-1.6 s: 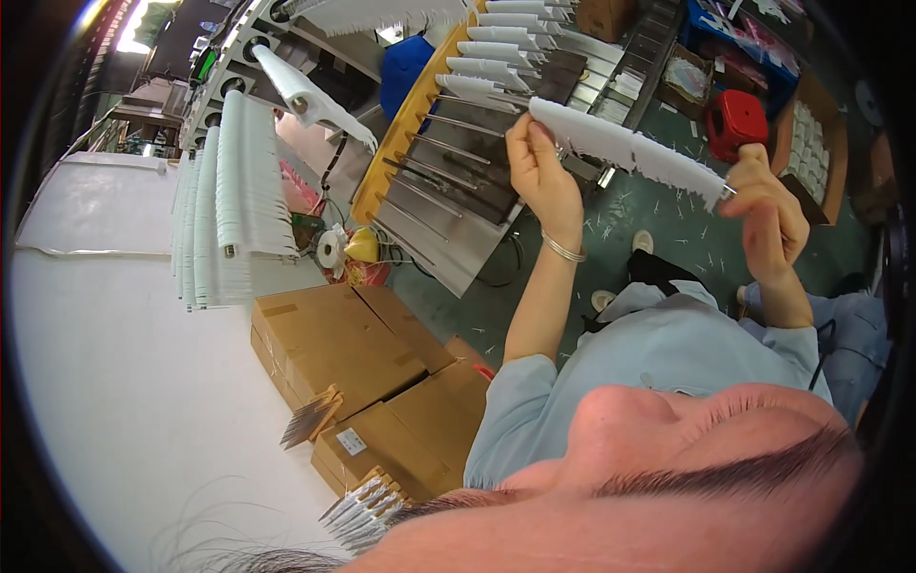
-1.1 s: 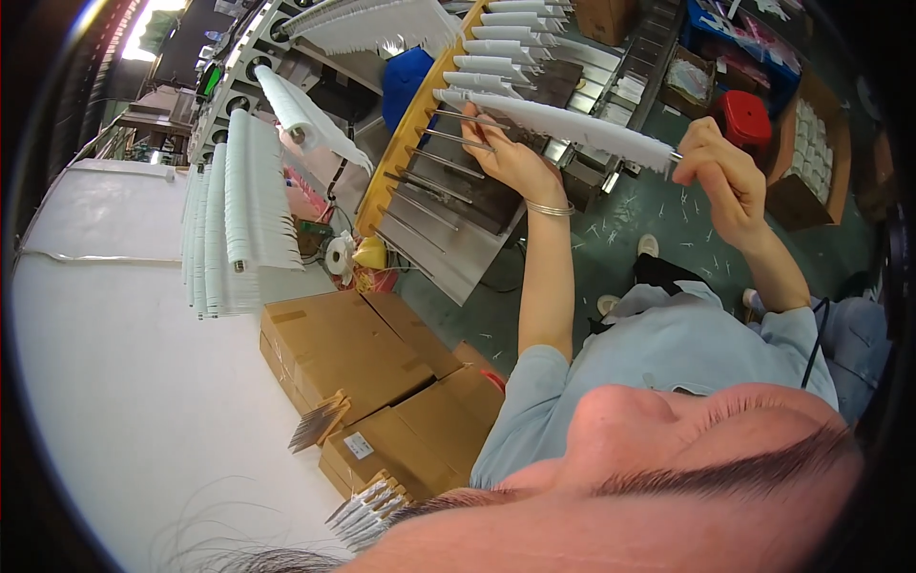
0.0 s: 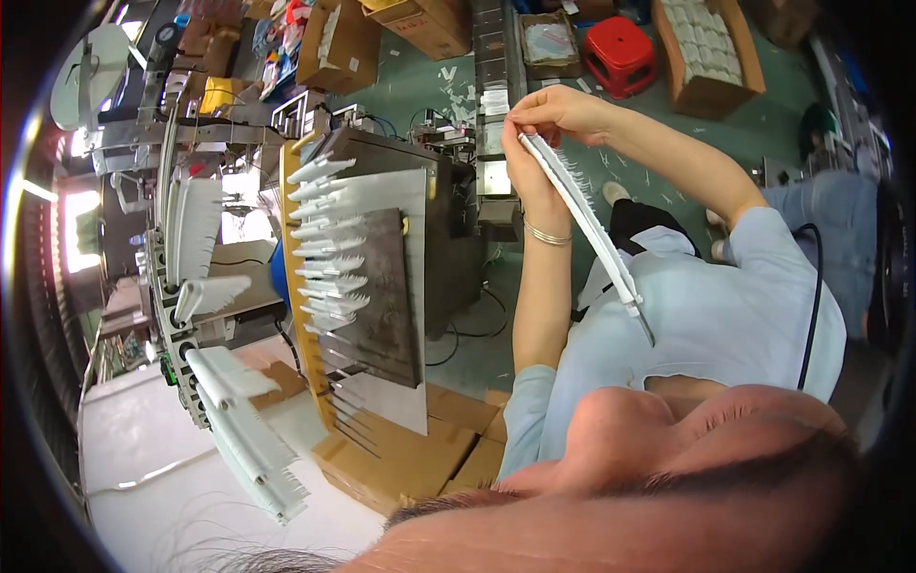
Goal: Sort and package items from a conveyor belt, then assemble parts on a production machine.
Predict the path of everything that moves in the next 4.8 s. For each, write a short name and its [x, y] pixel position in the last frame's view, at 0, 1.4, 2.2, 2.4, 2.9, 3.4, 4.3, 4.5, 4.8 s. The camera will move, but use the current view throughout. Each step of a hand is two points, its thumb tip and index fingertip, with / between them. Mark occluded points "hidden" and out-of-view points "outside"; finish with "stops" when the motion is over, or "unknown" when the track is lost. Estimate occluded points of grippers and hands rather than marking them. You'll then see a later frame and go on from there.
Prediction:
long metal rod: [593, 229] outside [207, 38] [193, 61] [166, 130] [228, 50] [323, 48] [419, 106] [423, 281]
bunch of white paper tags: [584, 218] [318, 30] [254, 77] [235, 117] [208, 197] [209, 231] [244, 269] stops
left hand: [508, 120]/[532, 111] [229, 125]/[220, 123] [203, 173]/[181, 189] [228, 144]/[213, 166] [274, 128]/[261, 141] [210, 132]/[211, 146] [338, 18]/[299, 36] [347, 38]/[303, 51] [317, 232]/[302, 229]
right hand: [518, 114]/[521, 128] outside outside [245, 3]/[227, 12] [199, 88]/[186, 93] outside outside [325, 31]/[313, 52] [524, 301]/[449, 276]

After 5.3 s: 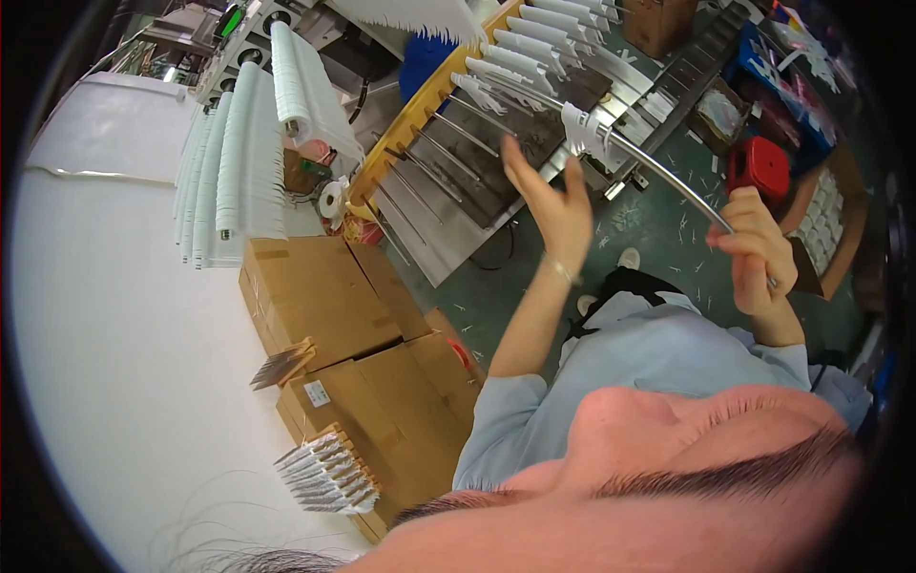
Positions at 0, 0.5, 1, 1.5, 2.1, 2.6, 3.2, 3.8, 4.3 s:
long metal rod: [651, 165] [607, 172] [578, 150] [612, 156] [600, 130] [654, 142] [662, 123] [691, 270] [680, 268]
bunch of white paper tags: [479, 95] [469, 91] [482, 101] [635, 186] [580, 123] [648, 142] [655, 135] [705, 251] [694, 254]
left hand: [576, 162]/[501, 138] [524, 98]/[460, 78] [456, 94]/[467, 82] [534, 138]/[541, 123] [492, 94]/[499, 82] [564, 106]/[562, 89] [539, 88]/[539, 76] [698, 150]/[702, 165] [701, 144]/[713, 153]
right hand: [744, 257]/[722, 243] [696, 265]/[686, 251] [662, 224]/[649, 214] [700, 238]/[689, 230] [701, 199]/[683, 196] [745, 227]/[729, 221] [780, 205]/[751, 202] [664, 386]/[672, 370] [706, 140]/[694, 156]

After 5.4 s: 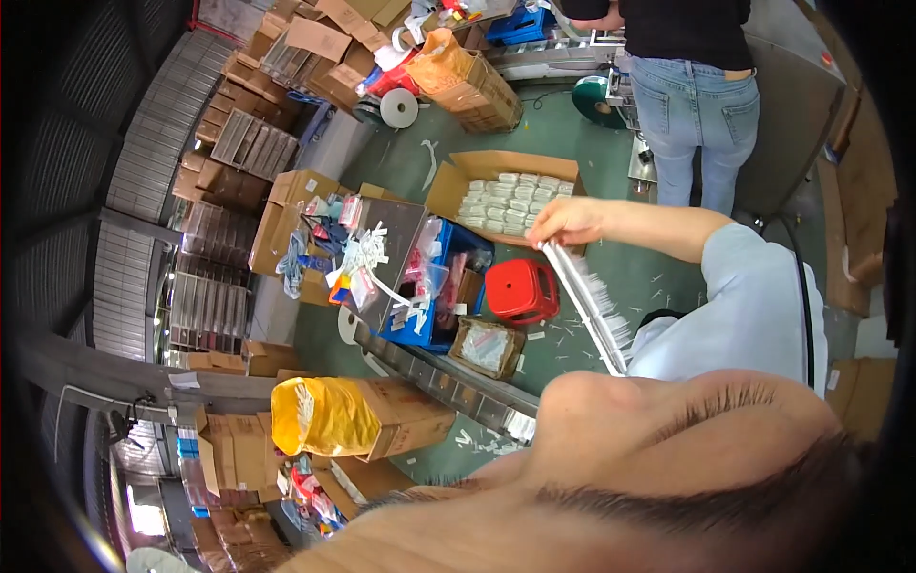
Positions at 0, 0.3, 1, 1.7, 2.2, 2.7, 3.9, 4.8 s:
long metal rod: [587, 308] [501, 336] [338, 383] [323, 428] [329, 426] [325, 415] [313, 540] outside
bunch of white paper tags: [593, 304] [514, 330] [348, 391] [337, 435] [342, 436] [338, 422] [334, 546] outside
left hand: [483, 426]/[483, 420] [462, 431]/[462, 428] [350, 464]/[346, 462] [333, 477]/[327, 478] [337, 478]/[337, 479] [330, 454]/[327, 453] outside outside
right hand: [529, 235]/[533, 241] [487, 247]/[484, 245] [331, 294]/[331, 302] [316, 346]/[316, 353] [313, 372]/[316, 378] [313, 371]/[315, 376] [272, 472]/[272, 478] [298, 558]/[294, 565]

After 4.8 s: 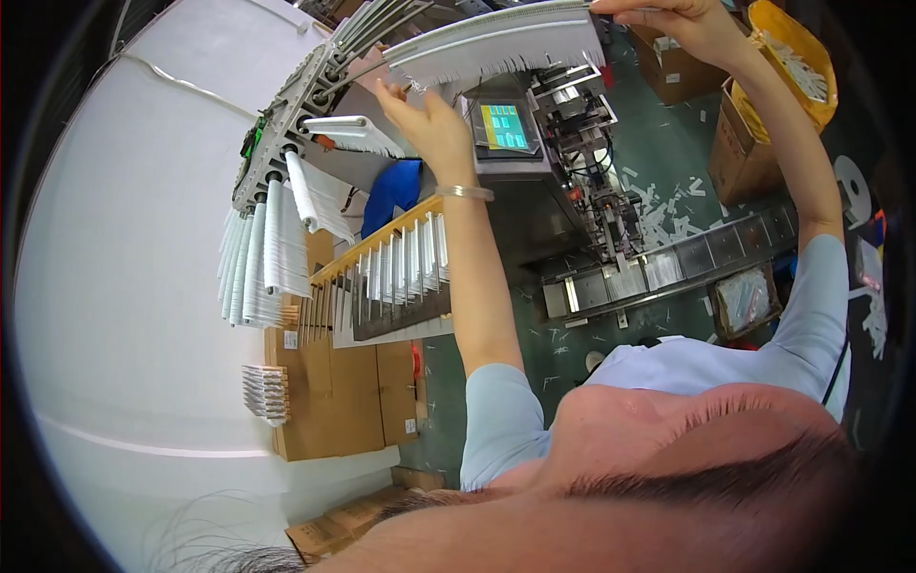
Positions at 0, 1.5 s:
long metal rod: [501, 17] [555, 22]
bunch of white paper tags: [494, 46] [376, 78]
left hand: [431, 90]/[386, 77] [439, 58]/[431, 73]
right hand: [629, 21]/[614, 7] [656, 31]/[639, 21]

